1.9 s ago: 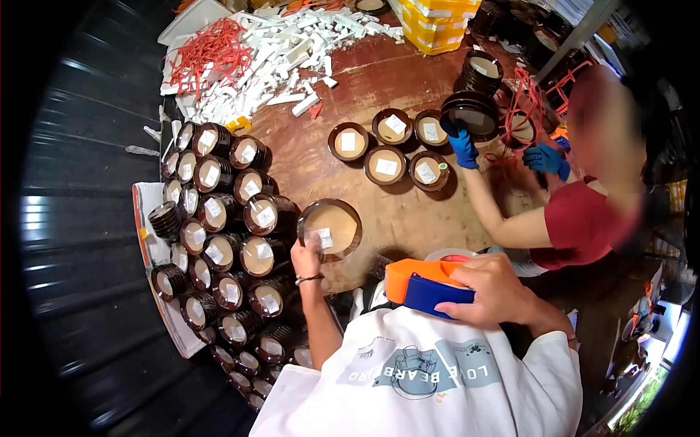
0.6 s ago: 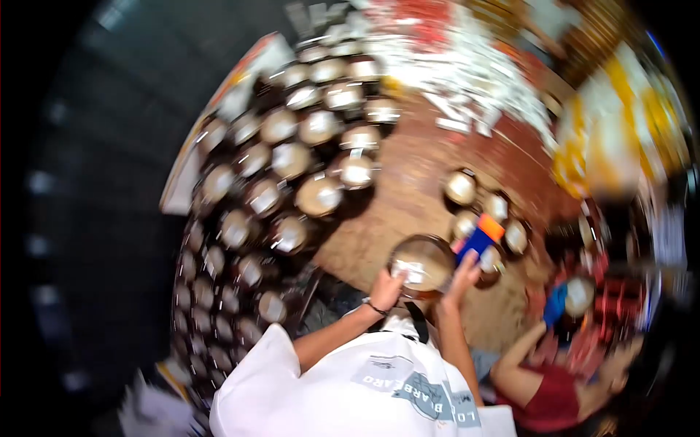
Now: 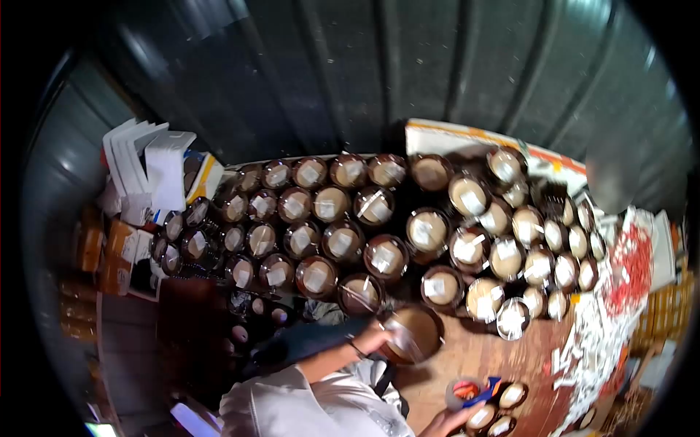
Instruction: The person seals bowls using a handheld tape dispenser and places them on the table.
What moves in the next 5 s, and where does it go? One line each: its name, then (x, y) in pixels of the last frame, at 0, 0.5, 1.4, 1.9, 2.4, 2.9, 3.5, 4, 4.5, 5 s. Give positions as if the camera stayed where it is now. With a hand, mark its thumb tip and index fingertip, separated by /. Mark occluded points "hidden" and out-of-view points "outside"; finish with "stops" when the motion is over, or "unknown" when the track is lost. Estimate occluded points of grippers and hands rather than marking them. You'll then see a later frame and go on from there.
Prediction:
orange and blue tape dispenser: (475, 393) (468, 394) (455, 396) (405, 427) outside outside (435, 427) (466, 426) (461, 432) outside
stack of brown bowls: (412, 333) (235, 163) (254, 160) hidden hidden hidden hidden hidden hidden hidden
stack of brown bowls: (480, 414) (480, 414) (480, 414) (480, 414) (472, 410) (448, 402) (448, 401) stops
left hand: (395, 330)/(396, 330) (249, 167)/(249, 163) (261, 198)/(264, 195) (449, 390)/(447, 390) (471, 404)/(472, 400) (449, 394)/(452, 387) (463, 396)/(457, 394) (457, 380)/(456, 377) (455, 384)/(457, 379) (443, 391)/(444, 386)
right hand: (488, 401)/(487, 388) (475, 329)/(469, 325) (474, 392)/(466, 381) outside/(412, 430) outside outside (436, 434)/(432, 430) (472, 428)/(461, 436) (467, 434)/outside outside

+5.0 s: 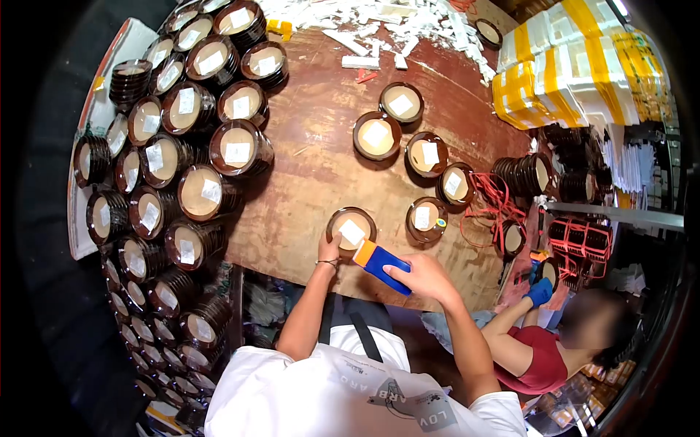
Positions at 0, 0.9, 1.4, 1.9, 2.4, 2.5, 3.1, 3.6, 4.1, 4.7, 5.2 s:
orange and blue tape dispenser: (383, 267) (375, 250) (396, 247) (385, 261) (378, 227) (373, 218) (359, 275) (373, 289) (370, 285) (396, 279) (367, 262)
stack of brown bowls: (351, 231) (324, 242) (332, 243) (332, 238) (337, 241) (338, 242) (337, 240) (337, 240) (337, 240) (336, 244) (339, 218)
left hand: (340, 230)/(337, 225) (318, 236)/(322, 234) (326, 243)/(328, 237) (316, 242)/(308, 234) (326, 218)/(329, 215) (322, 223)/(324, 217) (339, 243)/(329, 250) (299, 220)/(295, 222) (311, 224)/(304, 222) (320, 239)/(320, 230) (322, 215)/(327, 217)
right hand: (390, 268)/(394, 263) (371, 256)/(384, 257) (387, 252)/(397, 254) (384, 264)/(392, 264) (371, 229)/(382, 233) (371, 225)/(383, 224) (363, 293)/(370, 277) (377, 291)/(386, 287) (375, 286)/(387, 284) (402, 278)/(407, 280) (385, 253)/(372, 254)

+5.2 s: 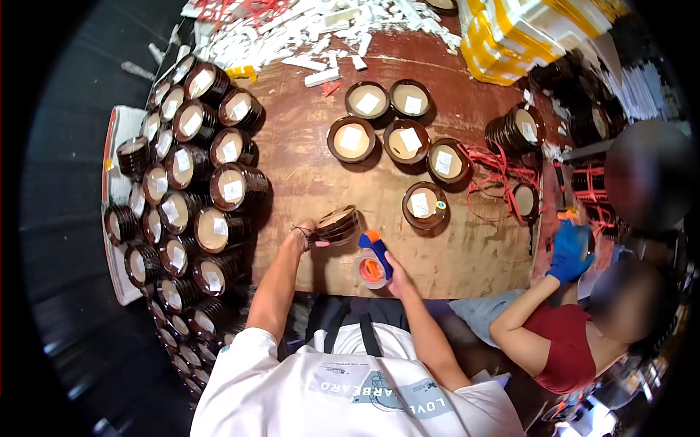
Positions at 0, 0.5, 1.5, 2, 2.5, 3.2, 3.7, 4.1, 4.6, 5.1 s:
orange and blue tape dispenser: (373, 261) (359, 237) (350, 251) (353, 215) (359, 222) (351, 236) (386, 272) (384, 223) (312, 209) (305, 258)
stack of brown bowls: (336, 225) (331, 233) (336, 236) (329, 220) (343, 226) (344, 219) (342, 219) (329, 226) (272, 284) (185, 385)
left hand: (322, 226)/(329, 227) (326, 241)/(347, 243) (313, 225)/(325, 232) (332, 221)/(326, 201) (342, 220)/(339, 211) (332, 208)/(328, 214) (330, 211)/(332, 220) (315, 226)/(326, 229) (252, 286)/(266, 277) (186, 390)/(190, 392)
right hand: (388, 249)/(377, 252) (368, 217)/(360, 225) (355, 250)/(357, 265) (356, 198)/(356, 215) (369, 199)/(360, 207) (354, 233)/(362, 252) (364, 255)/(369, 259) (380, 231)/(392, 236) (314, 224)/(321, 219) (280, 250)/(287, 248)

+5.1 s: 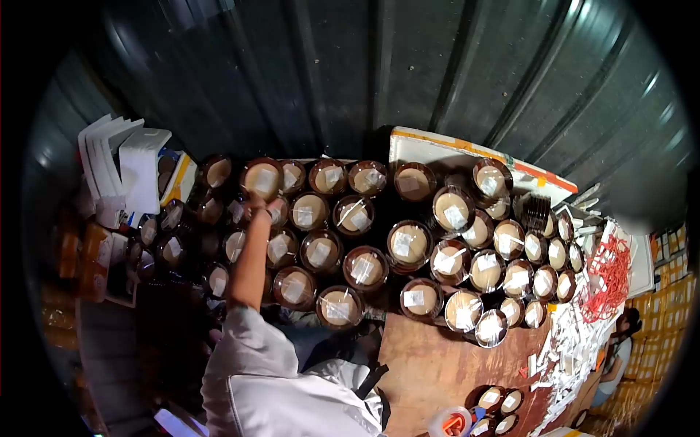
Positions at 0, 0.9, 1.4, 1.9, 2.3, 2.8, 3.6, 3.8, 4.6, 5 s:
orange and blue tape dispenser: (456, 423) (446, 415) (403, 436) outside (420, 436) (425, 428) outside outside outside outside
stack of brown bowls: (262, 178) (247, 173) hidden hidden hidden hidden hidden hidden hidden hidden
stack of brown bowls: hidden hidden (474, 426) (452, 414) (421, 400) (421, 401) (421, 401) (421, 401) (423, 400) (432, 404)
left hand: (257, 180)/(250, 179) (246, 178)/(250, 177) (457, 373)/(461, 366) (445, 404)/(452, 398) (417, 388)/(425, 377) (440, 384)/(436, 385) (424, 381)/(419, 377) (426, 379)/(421, 376) (423, 389)/(421, 385) (431, 394)/(424, 394)
right hand: (465, 409)/(455, 401) (458, 424)/(451, 409) outside/(410, 434) outside outside/(421, 436) (426, 435)/(426, 430) outside outside outside outside

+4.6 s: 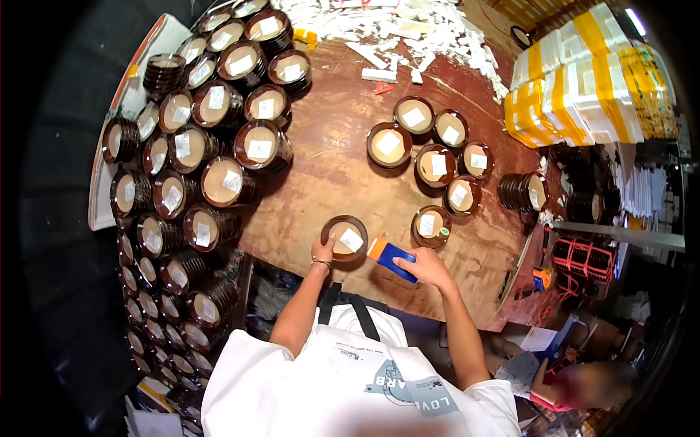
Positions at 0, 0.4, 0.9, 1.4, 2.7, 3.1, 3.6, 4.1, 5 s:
orange and blue tape dispenser: (394, 259) (400, 277) (389, 262) (399, 261) (370, 248) (375, 250) (378, 240) (337, 194) (351, 259)
stack of brown bowls: (345, 238) (337, 239) (326, 234) (342, 241) (331, 240) (327, 240) (323, 232) (324, 230) (327, 225)
left hand: (335, 232)/(332, 230) (327, 235)/(332, 238) (317, 230)/(316, 228) (327, 244)/(336, 220) (335, 258)/(349, 234) (333, 257)/(344, 233) (335, 250)/(335, 215) (338, 248)/(324, 210) (336, 220)/(338, 233)
right hand: (396, 260)/(402, 260) (408, 278)/(408, 277) (393, 266)/(398, 259) (403, 266)/(407, 261) (373, 248)/(380, 247) (376, 253)/(387, 254) (364, 239)/(372, 245) (330, 203)/(343, 200) (358, 261)/(356, 259)

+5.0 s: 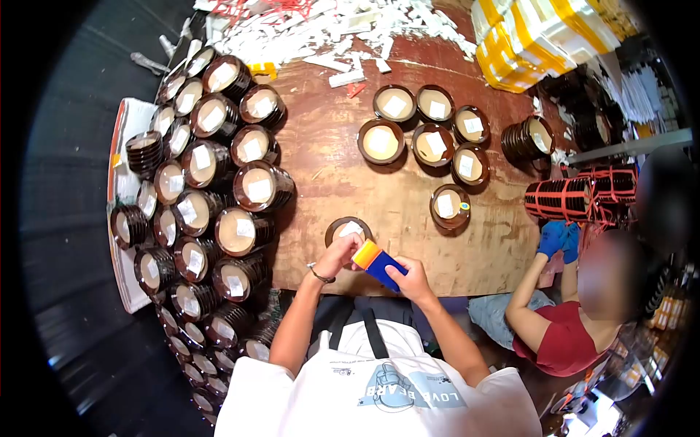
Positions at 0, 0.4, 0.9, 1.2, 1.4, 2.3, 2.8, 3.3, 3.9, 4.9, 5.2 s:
orange and blue tape dispenser: (378, 265) (357, 284) (406, 277) (371, 284) (367, 281) (412, 255) (393, 250) (423, 218) (411, 231) (383, 214) (373, 250)
stack of brown bowls: (349, 234) (349, 234) (349, 234) (349, 234) (349, 234) (349, 236) (338, 213) (342, 212) (336, 215) (358, 181) (342, 198)
left hand: (351, 234)/(358, 245) (335, 256)/(338, 264) (306, 222)/(307, 226) (315, 228)/(314, 227) (325, 232)/(324, 230) (333, 236)/(330, 228) (324, 213)/(328, 218) (329, 209)/(325, 210) (323, 216)/(325, 218) (367, 190)/(357, 175) (327, 190)/(337, 186)
right hand: (385, 265)/(384, 263) (363, 283)/(366, 279) (401, 276)/(421, 278) (370, 287)/(389, 276) (365, 285)/(382, 272) (414, 251)/(427, 255) (403, 234)/(392, 239) (427, 205)/(420, 217) (412, 228)/(417, 239) (399, 201)/(389, 205) (387, 234)/(373, 243)

